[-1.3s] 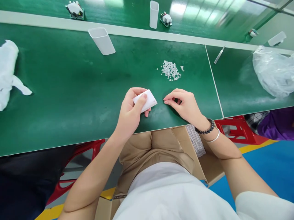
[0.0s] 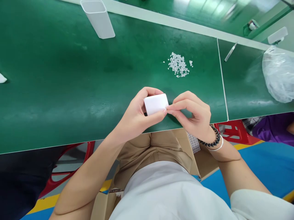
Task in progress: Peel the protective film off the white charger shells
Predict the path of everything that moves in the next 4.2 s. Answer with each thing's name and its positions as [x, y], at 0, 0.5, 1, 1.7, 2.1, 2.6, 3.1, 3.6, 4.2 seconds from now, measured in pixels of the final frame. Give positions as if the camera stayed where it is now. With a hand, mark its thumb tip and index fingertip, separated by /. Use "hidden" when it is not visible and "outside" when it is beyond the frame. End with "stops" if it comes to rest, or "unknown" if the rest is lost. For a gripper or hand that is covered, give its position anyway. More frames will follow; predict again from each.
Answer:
left hand: [169, 111]/[163, 98] [170, 105]/[167, 104] [170, 104]/[166, 108] [171, 99]/[162, 106] [171, 100]/[162, 109] [171, 100]/[160, 111] [170, 104]/[160, 112] [170, 106]/[161, 111] [172, 113]/[163, 110]
right hand: [172, 109]/[167, 113] [166, 114]/[165, 110] [168, 114]/[165, 114] [169, 113]/[166, 108] [169, 115]/[168, 109] [169, 116]/[169, 110] [169, 117]/[168, 111] [169, 118]/[169, 114] [167, 120]/[169, 121]

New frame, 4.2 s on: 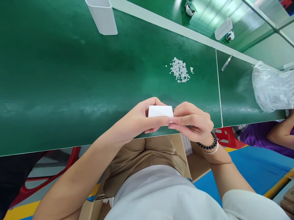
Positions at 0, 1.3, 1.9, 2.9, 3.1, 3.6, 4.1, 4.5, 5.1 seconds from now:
white charger shell: [161, 114] [156, 111] [155, 110] [158, 113] [158, 113] [158, 113] [159, 115] [160, 120] [162, 125]
left hand: [175, 120]/[164, 115] [167, 118]/[158, 107] [165, 117]/[158, 107] [166, 120]/[159, 108] [165, 120]/[160, 108] [166, 121]/[160, 108] [168, 122]/[160, 111] [168, 126]/[162, 113] [169, 131]/[167, 118]
right hand: [169, 126]/[172, 127] [169, 118]/[171, 114] [168, 114]/[169, 112] [170, 119]/[171, 120] [170, 119]/[172, 121] [169, 118]/[174, 121] [171, 120]/[174, 123] [172, 126]/[175, 125] [174, 132]/[180, 129]

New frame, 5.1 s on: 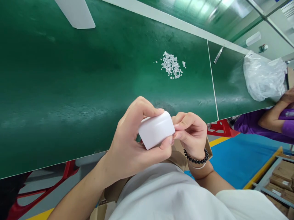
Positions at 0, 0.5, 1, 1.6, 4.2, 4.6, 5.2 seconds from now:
white charger shell: [157, 130] [156, 132] [151, 126] [153, 125] [166, 141] [169, 138] [165, 166]
left hand: [165, 134]/[161, 122] [166, 137]/[163, 128] [161, 130]/[153, 123] [163, 130]/[159, 123] unknown
right hand: [171, 135]/[177, 132] [170, 138]/[178, 136] [168, 133]/[169, 130] [167, 132]/[169, 134] [162, 142]/[172, 142] [166, 144]/[173, 140] [169, 162]/[156, 158]

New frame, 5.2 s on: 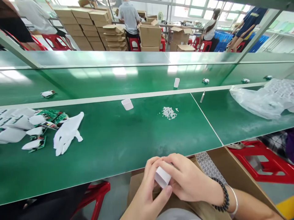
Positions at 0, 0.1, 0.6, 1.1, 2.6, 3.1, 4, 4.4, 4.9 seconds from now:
white charger shell: [164, 175] [155, 163] [121, 84] [89, 91] stops
white charger shell: [127, 105] [127, 105] [127, 105] [127, 105] [134, 115] [152, 138] [155, 142] [160, 142] [160, 142]
left hand: [168, 183]/[166, 162] [156, 170]/[148, 146] [137, 142]/[137, 139] [133, 113]/[127, 100] [143, 118]/[137, 110] [160, 141]/[154, 130] [155, 141]/[155, 133] [152, 138]/[161, 134] [155, 135]/[166, 136]
right hand: [172, 181]/[158, 169] [161, 171]/[147, 162] [117, 84]/[119, 81] [151, 96]/[150, 94] [179, 110]/[180, 112] [174, 117]/[173, 120] [176, 125]/[175, 128] [179, 125]/[179, 128] [179, 126]/[178, 128]

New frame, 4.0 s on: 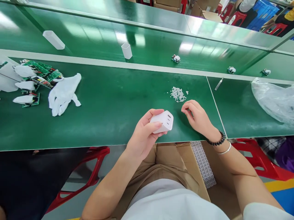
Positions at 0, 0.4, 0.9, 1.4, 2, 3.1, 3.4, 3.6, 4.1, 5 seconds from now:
white charger shell: [162, 122] [170, 123] [171, 123] [179, 121] [186, 119] [192, 119] [186, 115] [183, 117] [181, 116] [186, 123]
left hand: [164, 122]/[163, 113] [161, 118]/[171, 116] [165, 115]/[176, 119] [171, 111]/[185, 121] [186, 127]/[176, 109] [183, 123]/[188, 116] [182, 127]/[176, 105] [177, 125]/[181, 110] [179, 128]/[176, 110] [180, 131]/[182, 118]
right hand: [185, 110]/[183, 112] [187, 110]/[185, 113] [186, 111]/[184, 113] [189, 118]/[185, 109] [184, 132]/[193, 114] [185, 132]/[216, 108] [183, 132]/[225, 111] [180, 126]/[198, 105] [181, 129]/[196, 107] [184, 130]/[200, 107]

